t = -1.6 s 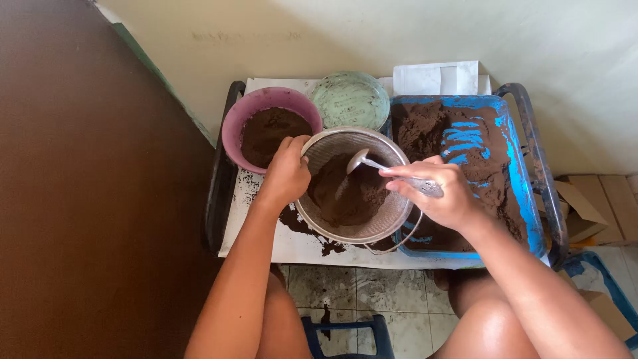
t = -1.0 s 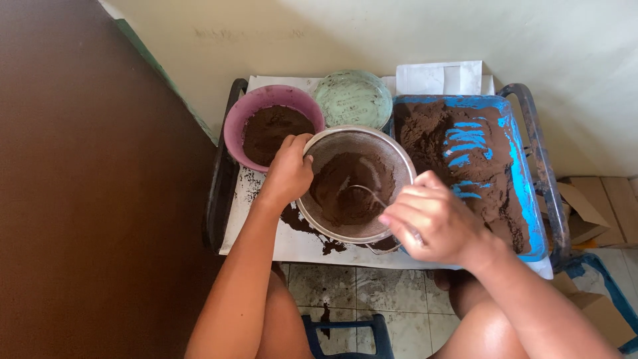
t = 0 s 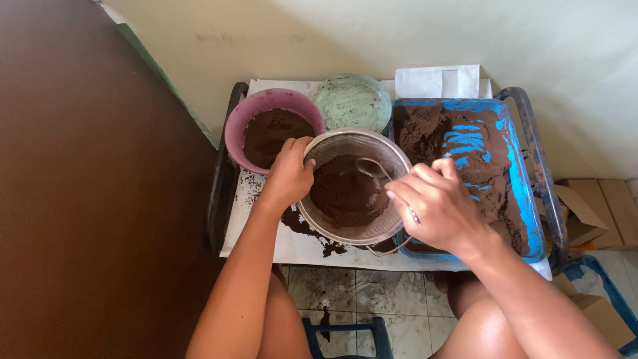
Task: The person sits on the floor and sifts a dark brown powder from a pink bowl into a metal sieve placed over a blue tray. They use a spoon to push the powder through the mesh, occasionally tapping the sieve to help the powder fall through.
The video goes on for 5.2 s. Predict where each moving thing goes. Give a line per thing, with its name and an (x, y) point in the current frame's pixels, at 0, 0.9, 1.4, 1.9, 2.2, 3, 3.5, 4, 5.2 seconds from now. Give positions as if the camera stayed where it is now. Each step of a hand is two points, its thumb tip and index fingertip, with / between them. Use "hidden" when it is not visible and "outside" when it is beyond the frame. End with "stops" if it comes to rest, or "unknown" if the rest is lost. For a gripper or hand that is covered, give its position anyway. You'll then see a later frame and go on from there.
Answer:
metal spoon: (390, 181) (399, 173) (398, 207) (374, 200) (401, 204) (368, 216) (379, 185) (358, 202) (358, 214)
right hand: (389, 195)/(388, 191) (412, 185)/(404, 181) (410, 212)/(407, 224) (383, 215)/(374, 216) (405, 208)/(402, 211) (381, 225)/(371, 232) (390, 204)/(376, 201) (373, 222)/(365, 227) (371, 231)/(361, 233)

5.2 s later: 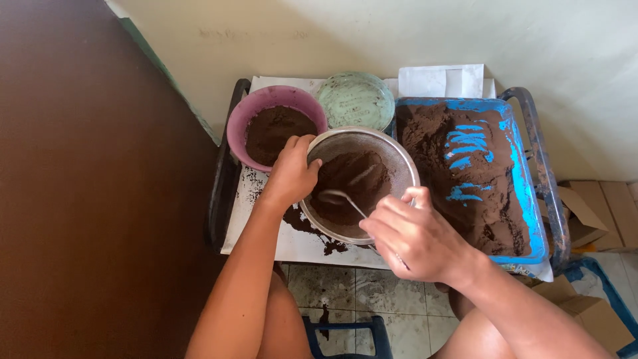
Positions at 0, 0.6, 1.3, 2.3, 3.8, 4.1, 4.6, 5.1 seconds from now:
metal spoon: (361, 212) (392, 187) (388, 189) (421, 265) (442, 236) (455, 227) (437, 195) (419, 158)
left hand: (316, 158)/(311, 136) (316, 158)/(310, 137) (312, 143)/(312, 138) (350, 226)/(301, 145) (350, 225)/(349, 171) (342, 227)/(354, 178) (351, 245)/(362, 203) (371, 194)/(286, 137)
right hand: (374, 229)/(363, 231) (406, 190)/(388, 185) (399, 198)/(389, 199) (430, 233)/(419, 223) (426, 191)/(416, 185) (436, 185)/(432, 182) (431, 178)/(428, 174) (425, 155)/(417, 152)

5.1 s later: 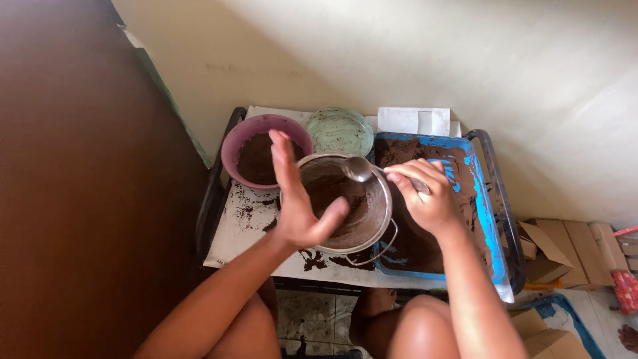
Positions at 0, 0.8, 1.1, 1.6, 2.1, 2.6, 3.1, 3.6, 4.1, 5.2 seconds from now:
metal spoon: (383, 173) (366, 165) (366, 179) (366, 179) (366, 179) (365, 187) (341, 200) (366, 172) (377, 191) (363, 194)
left hand: (344, 205)/(274, 149) (288, 153)/(331, 127) (296, 155)/(342, 137) (316, 162)/(349, 150) (331, 174)/(320, 141) (346, 226)/(329, 183) (328, 211)/(318, 185) (319, 210)/(300, 183) (320, 209)/(299, 177) (322, 206)/(294, 168)
right hand: (392, 175)/(386, 173) (387, 148)/(389, 148) (395, 149)/(405, 134) (367, 145)/(354, 155) (395, 141)/(399, 131) (384, 178)/(388, 167) (339, 188)/(335, 191) (366, 177)/(360, 173) (376, 193)/(372, 194) (367, 210)/(360, 203)

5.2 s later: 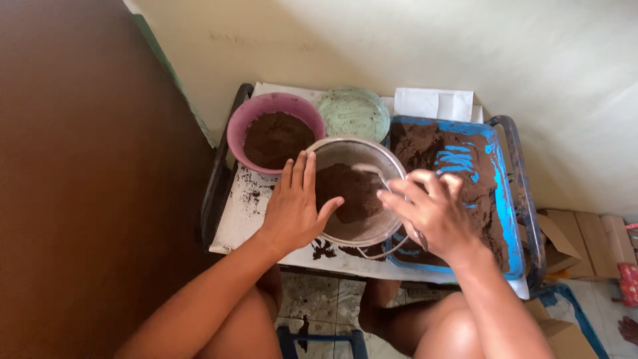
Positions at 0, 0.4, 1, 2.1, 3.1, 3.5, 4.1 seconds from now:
metal spoon: (388, 187) (358, 183) (396, 180) (374, 204) (373, 180) (387, 184) (413, 177)
left hand: (341, 198)/(310, 154) (344, 206)/(301, 154) (335, 268)/(301, 151) (376, 256)/(325, 145) (321, 159)/(301, 139) (309, 156)/(300, 142) (337, 188)/(328, 179)
right hand: (391, 204)/(383, 196) (362, 197)/(353, 199) (394, 186)/(392, 180) (379, 198)/(365, 192) (384, 184)/(363, 192) (394, 184)/(378, 181) (432, 168)/(419, 162)

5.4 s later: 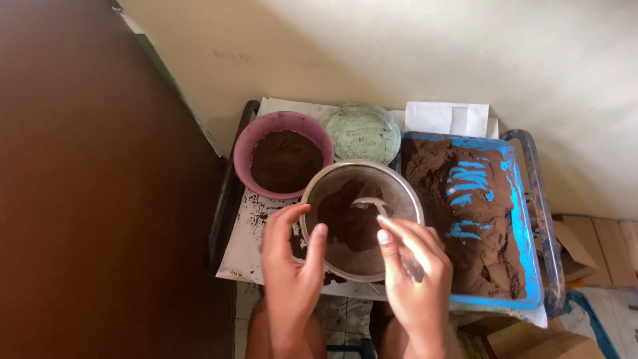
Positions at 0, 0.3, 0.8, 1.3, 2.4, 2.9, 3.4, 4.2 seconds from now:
metal spoon: (385, 216) (398, 221) (413, 223) (371, 171) (402, 179) (397, 176) (394, 183) (401, 192)
left hand: (319, 226)/(310, 207) (332, 234)/(320, 213) (341, 250)/(319, 217) (356, 264)/(331, 222) (359, 268)/(328, 226) (363, 273)/(326, 227) (362, 276)/(326, 228) (362, 278)/(328, 231)
right hand: (382, 236)/(380, 219) (412, 259)/(402, 232) (422, 241)/(405, 232) (378, 177)/(368, 176) (429, 188)/(412, 188) (421, 184)/(406, 178) (407, 190)/(397, 183) (410, 197)/(402, 196)

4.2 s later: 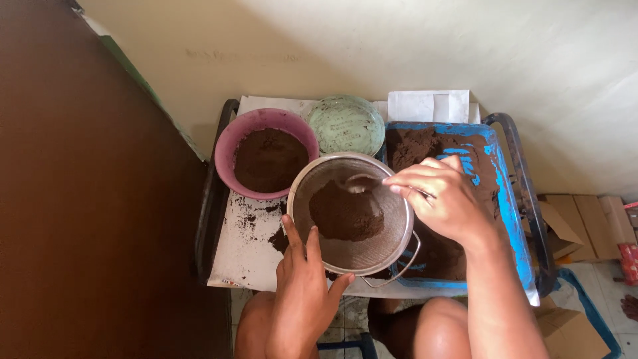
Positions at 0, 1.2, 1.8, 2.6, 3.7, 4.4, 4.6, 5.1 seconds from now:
metal spoon: (384, 183) (381, 187) (377, 187) (365, 198) (376, 192) stops
right hand: (393, 188)/(385, 188) (393, 193)/(385, 190) (394, 190)/(386, 187) (369, 200)/(364, 199) (390, 193)/(383, 191) (389, 195)/(382, 195) (391, 198)/(385, 197) (383, 197)/(378, 198)

